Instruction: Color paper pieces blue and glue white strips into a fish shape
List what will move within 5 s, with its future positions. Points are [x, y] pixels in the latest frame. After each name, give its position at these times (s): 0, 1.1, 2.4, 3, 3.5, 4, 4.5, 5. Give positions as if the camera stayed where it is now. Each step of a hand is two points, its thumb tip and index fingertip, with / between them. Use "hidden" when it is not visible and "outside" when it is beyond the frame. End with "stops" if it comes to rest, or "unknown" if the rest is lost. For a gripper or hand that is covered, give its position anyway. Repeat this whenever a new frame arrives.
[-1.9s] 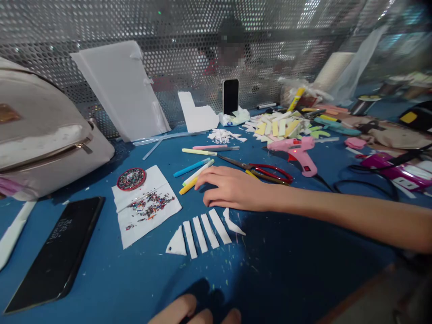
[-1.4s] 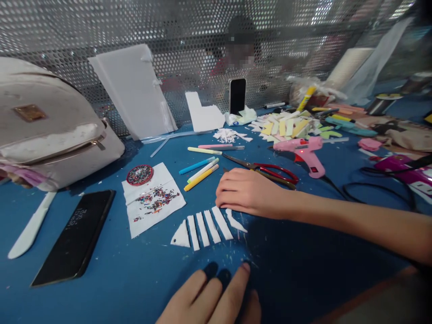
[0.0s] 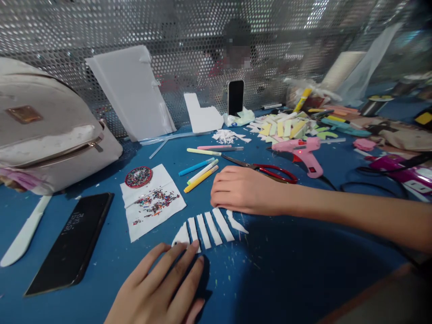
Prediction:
left hand: [203, 291]/[207, 261] [196, 287]/[205, 260] [195, 287]/[204, 262] [197, 287]/[205, 262] [195, 285]/[204, 260] [202, 288]/[206, 261] [196, 283]/[204, 259] [202, 290]/[206, 263]
right hand: [216, 205]/[217, 205] [234, 214]/[231, 217] [239, 215]/[235, 216] [237, 215]/[236, 216] [236, 212]/[235, 212] [234, 210]/[235, 213] [226, 221]/[220, 218] [207, 226]/[209, 222]

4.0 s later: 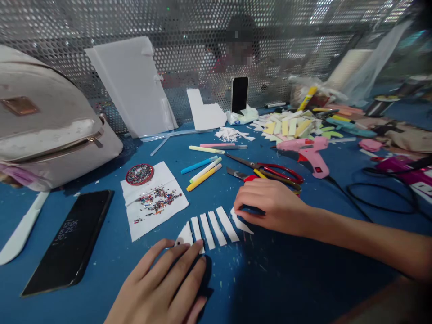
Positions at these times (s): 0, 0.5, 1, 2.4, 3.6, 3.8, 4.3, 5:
left hand: [207, 291]/[211, 262] [201, 286]/[209, 260] [207, 293]/[210, 264] [205, 297]/[207, 268] [209, 292]/[211, 262] [209, 292]/[211, 262] [214, 305]/[215, 271] [252, 315]/[238, 246]
right hand: [238, 210]/[240, 213] [231, 221]/[225, 218] [211, 226]/[213, 222] [208, 222]/[211, 223] [213, 226]/[217, 223] [212, 226]/[216, 223] [218, 229]/[218, 223] [235, 239]/[221, 226]

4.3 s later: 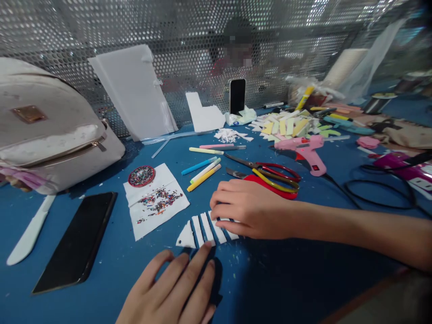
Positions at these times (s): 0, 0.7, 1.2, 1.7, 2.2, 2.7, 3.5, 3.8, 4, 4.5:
pink hot glue gun: [306, 148] [306, 148] [306, 148] [306, 148] [306, 148] [306, 148] [305, 149] [303, 137] [280, 149] [223, 188]
left hand: [214, 298]/[215, 267] [252, 308]/[237, 243] [251, 307]/[233, 241] [253, 310]/[234, 242] [254, 307]/[232, 239] [257, 309]/[233, 238] [257, 302]/[239, 243] [259, 302]/[239, 243] [257, 302]/[238, 244] [253, 291]/[238, 244]
right hand: [217, 226]/[218, 222] [234, 236]/[220, 224] [233, 230]/[219, 224] [232, 230]/[220, 224] [231, 232]/[220, 225] [232, 232]/[218, 223] [303, 159]/[307, 158] [295, 146]/[293, 153] [281, 161]/[280, 173] [232, 196]/[242, 204]

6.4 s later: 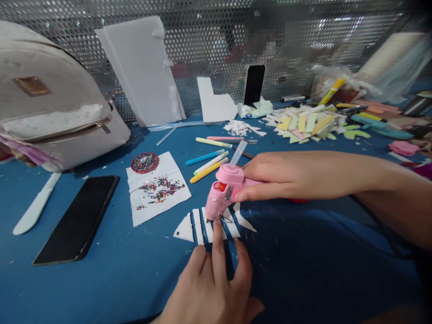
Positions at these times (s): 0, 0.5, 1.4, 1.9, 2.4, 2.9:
right hand: [240, 193]/[244, 200] [241, 194]/[250, 200] [241, 195]/[261, 199] stops

